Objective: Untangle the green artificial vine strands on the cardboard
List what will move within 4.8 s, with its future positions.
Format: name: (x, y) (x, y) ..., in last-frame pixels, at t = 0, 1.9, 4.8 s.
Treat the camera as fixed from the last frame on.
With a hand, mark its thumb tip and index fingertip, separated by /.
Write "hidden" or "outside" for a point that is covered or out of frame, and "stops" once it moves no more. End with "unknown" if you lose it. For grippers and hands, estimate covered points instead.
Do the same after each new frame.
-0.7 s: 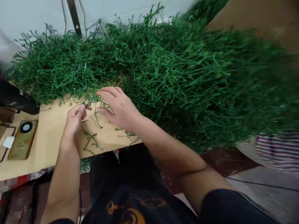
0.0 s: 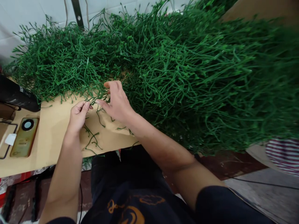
green artificial vine sprig bunch: (93, 103) (86, 100) (85, 100)
left hand: (90, 102)/(91, 109) (86, 97)/(85, 104) (85, 95)/(87, 103)
right hand: (97, 99)/(103, 88) (114, 95)/(116, 89) (130, 78)/(137, 72)

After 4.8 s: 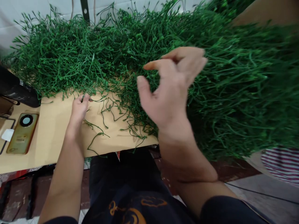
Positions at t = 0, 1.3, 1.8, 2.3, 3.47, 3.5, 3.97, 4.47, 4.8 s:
green artificial vine sprig bunch: (89, 98) (96, 108) (91, 100) (93, 94) (102, 98) (102, 98) (85, 98) (95, 95) (96, 96)
right hand: (142, 76)/(149, 70) (101, 118)/(111, 124) (106, 138)/(121, 148) (130, 96)/(128, 93) (102, 101)/(102, 101) (102, 102)/(102, 103) (99, 115)/(105, 120) (177, 62)/(215, 1) (117, 89)/(114, 83)

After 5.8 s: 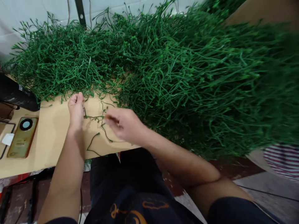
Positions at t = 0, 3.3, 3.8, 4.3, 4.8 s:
right hand: (106, 121)/(110, 125) (216, 90)/(241, 58) (244, 74)/(257, 41) (109, 55)/(108, 39) (83, 45)/(81, 40)

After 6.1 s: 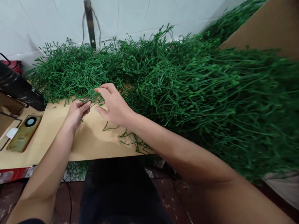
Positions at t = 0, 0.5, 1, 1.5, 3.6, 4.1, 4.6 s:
green artificial vine sprig bunch: (91, 103) (95, 111) (101, 112) (103, 111) (100, 111) (98, 112) (101, 115)
left hand: (93, 103)/(91, 102) (93, 107)/(96, 104) (101, 112)/(103, 110) (104, 103)/(104, 108) (94, 101)/(95, 104) (93, 103)/(96, 104) (99, 104)/(102, 105)
right hand: (97, 109)/(93, 93) (108, 111)/(106, 101) (102, 114)/(103, 110) (101, 116)/(101, 113) unknown

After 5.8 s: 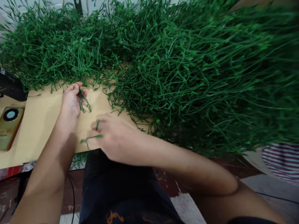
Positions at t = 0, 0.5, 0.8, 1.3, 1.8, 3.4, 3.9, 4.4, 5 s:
green artificial vine sprig bunch: (84, 100) (98, 103) (95, 106) (99, 104) (94, 98) (100, 97) (101, 99) (103, 101) (106, 102)
left hand: (81, 85)/(82, 85) (93, 90)/(96, 89) (97, 95)/(98, 92) (85, 89)/(86, 88) (90, 88)/(92, 87) (97, 92)/(95, 94) (101, 92)/(96, 94) (108, 92)/(101, 97) (106, 95)/(103, 100)
right hand: (97, 134)/(94, 137) (99, 103)/(101, 105) (101, 106)/(102, 109) (103, 104)/(107, 111) (93, 102)/(93, 104) unknown

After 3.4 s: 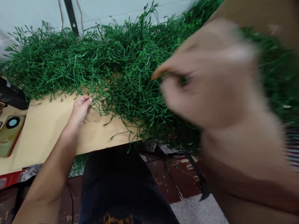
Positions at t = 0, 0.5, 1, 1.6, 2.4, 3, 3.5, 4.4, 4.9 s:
green artificial vine sprig bunch: (95, 104) (95, 106) (97, 107) (100, 108) (96, 107) (97, 108) (102, 111) (88, 106) (96, 104)
left hand: (92, 100)/(90, 101) (95, 100)/(91, 101) (101, 99)/(95, 104) (100, 102)/(97, 107) (95, 101)/(92, 101) (96, 98)/(93, 102) (103, 106)/(99, 110) (88, 91)/(86, 100) (98, 97)/(91, 101)

